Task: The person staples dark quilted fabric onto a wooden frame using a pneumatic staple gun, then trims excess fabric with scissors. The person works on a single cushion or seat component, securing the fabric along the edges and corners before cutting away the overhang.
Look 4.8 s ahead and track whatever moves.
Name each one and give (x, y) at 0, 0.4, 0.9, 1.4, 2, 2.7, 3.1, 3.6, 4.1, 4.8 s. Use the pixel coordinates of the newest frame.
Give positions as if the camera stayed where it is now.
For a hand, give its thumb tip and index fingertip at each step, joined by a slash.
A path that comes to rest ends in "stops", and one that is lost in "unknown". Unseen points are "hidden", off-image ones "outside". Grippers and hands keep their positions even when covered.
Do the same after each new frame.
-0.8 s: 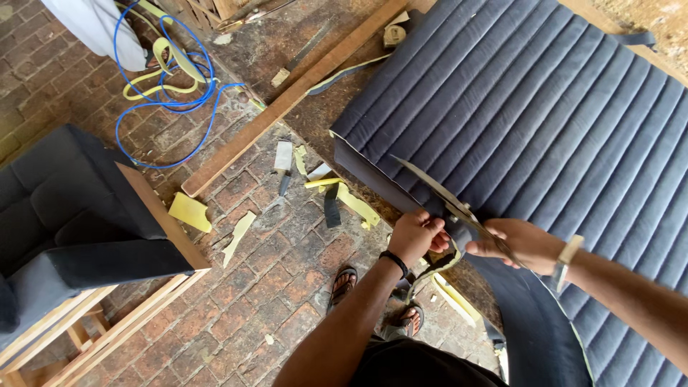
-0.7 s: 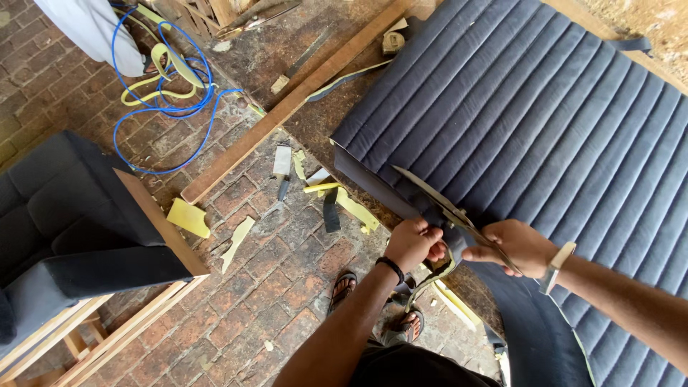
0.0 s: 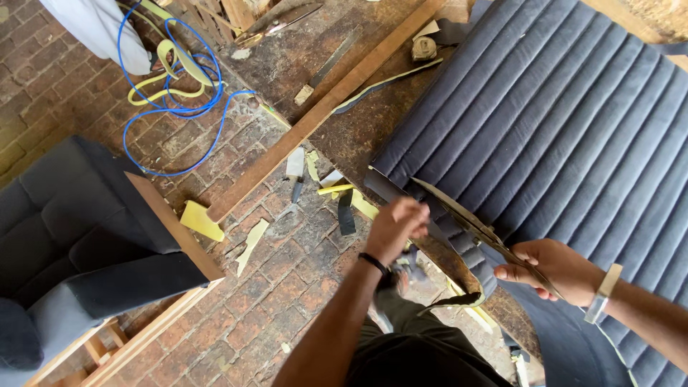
large metal tailor's scissors: (486, 235) (443, 219) (450, 215) (473, 213) (453, 217) (533, 120) (513, 107) stops
strip of excess dark quilted fabric: (471, 282) (433, 261) (452, 260) (430, 202) (423, 213) hidden hidden hidden hidden hidden
left hand: (433, 215)/(429, 217) (408, 201)/(409, 210) (442, 229)/(443, 235) (423, 192)/(428, 205) (423, 214)/(425, 223) (417, 164)/(419, 157) (401, 152)/(405, 145) (404, 156)/(408, 141) (400, 160)/(407, 145) (400, 167)/(404, 160)
right hand: (500, 273)/(512, 279) (460, 266)/(473, 269) (481, 272)/(510, 280) (512, 271)/(531, 279) (481, 280)/(506, 290) (540, 190)/(566, 193) (405, 181)/(405, 182) (401, 170)/(410, 181) (416, 165)/(421, 176) (405, 176)/(407, 182)

